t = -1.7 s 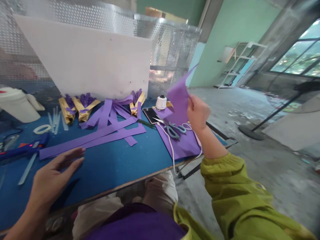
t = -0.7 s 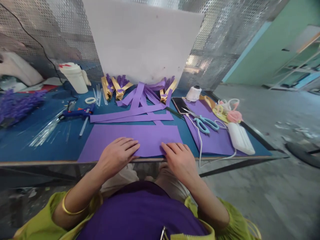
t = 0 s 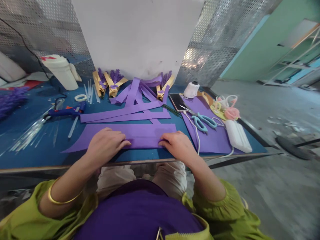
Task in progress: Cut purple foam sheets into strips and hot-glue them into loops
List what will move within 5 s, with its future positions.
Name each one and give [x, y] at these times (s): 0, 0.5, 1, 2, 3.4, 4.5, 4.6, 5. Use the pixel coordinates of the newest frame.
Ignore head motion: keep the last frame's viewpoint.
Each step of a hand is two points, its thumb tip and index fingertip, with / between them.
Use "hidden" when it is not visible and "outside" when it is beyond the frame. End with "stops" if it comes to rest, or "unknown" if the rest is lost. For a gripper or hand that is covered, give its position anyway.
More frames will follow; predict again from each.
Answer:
left hand: [131, 142]/[120, 145] [132, 139]/[122, 142] [132, 139]/[123, 142] [132, 139]/[123, 142] [130, 140]/[122, 142] [143, 160]/[155, 145] stops
right hand: [160, 142]/[161, 143] [159, 139]/[161, 140] [159, 139]/[162, 140] [159, 140]/[162, 140] [159, 140]/[162, 140] [158, 158]/[158, 144] [162, 157]/[164, 144] [154, 157]/[158, 142]

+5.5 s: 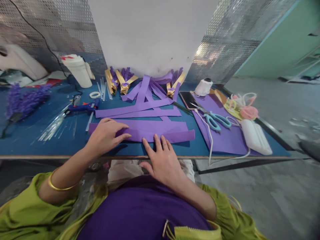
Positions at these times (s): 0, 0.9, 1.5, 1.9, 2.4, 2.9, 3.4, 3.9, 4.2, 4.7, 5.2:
left hand: [131, 134]/[129, 129] [120, 133]/[123, 127] [134, 166]/[139, 140] [118, 164]/[129, 140] [106, 159]/[104, 136] [147, 169]/[141, 141] [116, 156]/[106, 134] [156, 166]/[156, 140] [154, 164]/[154, 141] [114, 156]/[108, 133] [158, 168]/[155, 141]
right hand: [141, 163]/[144, 139] [138, 165]/[140, 138] [140, 164]/[141, 138] [142, 162]/[141, 139] [143, 162]/[141, 139] [142, 161]/[145, 139] [171, 156]/[179, 140] [169, 151]/[179, 139] [145, 165]/[154, 139] [168, 156]/[183, 139] [150, 165]/[156, 140]

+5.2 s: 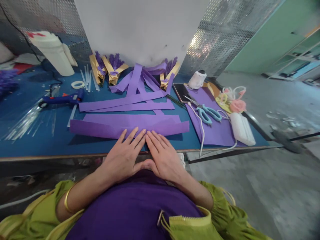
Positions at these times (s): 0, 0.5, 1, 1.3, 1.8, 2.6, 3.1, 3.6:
purple foam sheet: [131, 125] [132, 126] [133, 125] [133, 126] [133, 126] [114, 107] [114, 92] [121, 102]
left hand: [150, 164]/[148, 136] [120, 157]/[111, 133] [110, 156]/[102, 134] [109, 156]/[103, 133] [104, 151]/[102, 134] [148, 115]/[150, 115] [158, 87]/[157, 91] [145, 86]/[146, 89]
right hand: [143, 161]/[149, 135] [163, 153]/[171, 132] [167, 151]/[174, 133] [167, 151]/[173, 133] [170, 145]/[173, 133] [159, 117]/[156, 116] [166, 90]/[164, 93] [171, 87]/[171, 90]

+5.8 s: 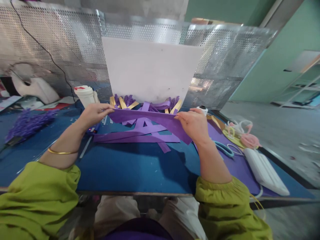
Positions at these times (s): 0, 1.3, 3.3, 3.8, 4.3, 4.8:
purple foam sheet: [149, 119] [140, 137] hidden hidden hidden [139, 132]
light blue scissors: [219, 147] [219, 147] [212, 144] [217, 148] [220, 147] [176, 203]
left hand: [113, 110]/[114, 112] [141, 127]/[140, 128] unknown
right hand: [178, 115]/[177, 120] [149, 132]/[157, 141] [214, 151]/[217, 149] [219, 150]/[219, 152] [214, 157]/[207, 149] [194, 226]/[166, 208]

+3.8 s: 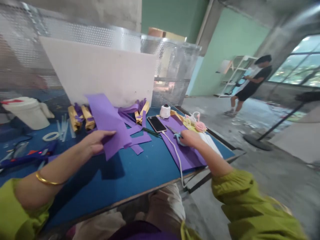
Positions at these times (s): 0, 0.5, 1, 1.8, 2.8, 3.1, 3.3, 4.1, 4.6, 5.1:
light blue scissors: [177, 137] [179, 136] [151, 195] [137, 184] [135, 179] [132, 176] [132, 174] [130, 170] [133, 164] [128, 166]
right hand: [181, 138]/[182, 139] [173, 145]/[169, 140] [159, 207]/[139, 204] [143, 182]/[127, 191] [137, 176]/[124, 187] [134, 172]/[124, 184] [133, 172]/[123, 184] [130, 166]/[122, 178] [137, 156]/[123, 172] [131, 159]/[118, 174]

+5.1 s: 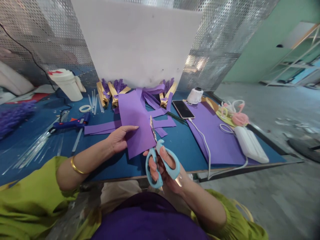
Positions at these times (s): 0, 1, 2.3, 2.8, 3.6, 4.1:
light blue scissors: [158, 150] [157, 146] [156, 135] [156, 131] [156, 125] [156, 123]
right hand: [161, 144]/[145, 154] [163, 141]/[153, 159] [160, 126]/[155, 141] [160, 122]/[153, 137] [157, 115]/[150, 127] [158, 111]/[148, 122]

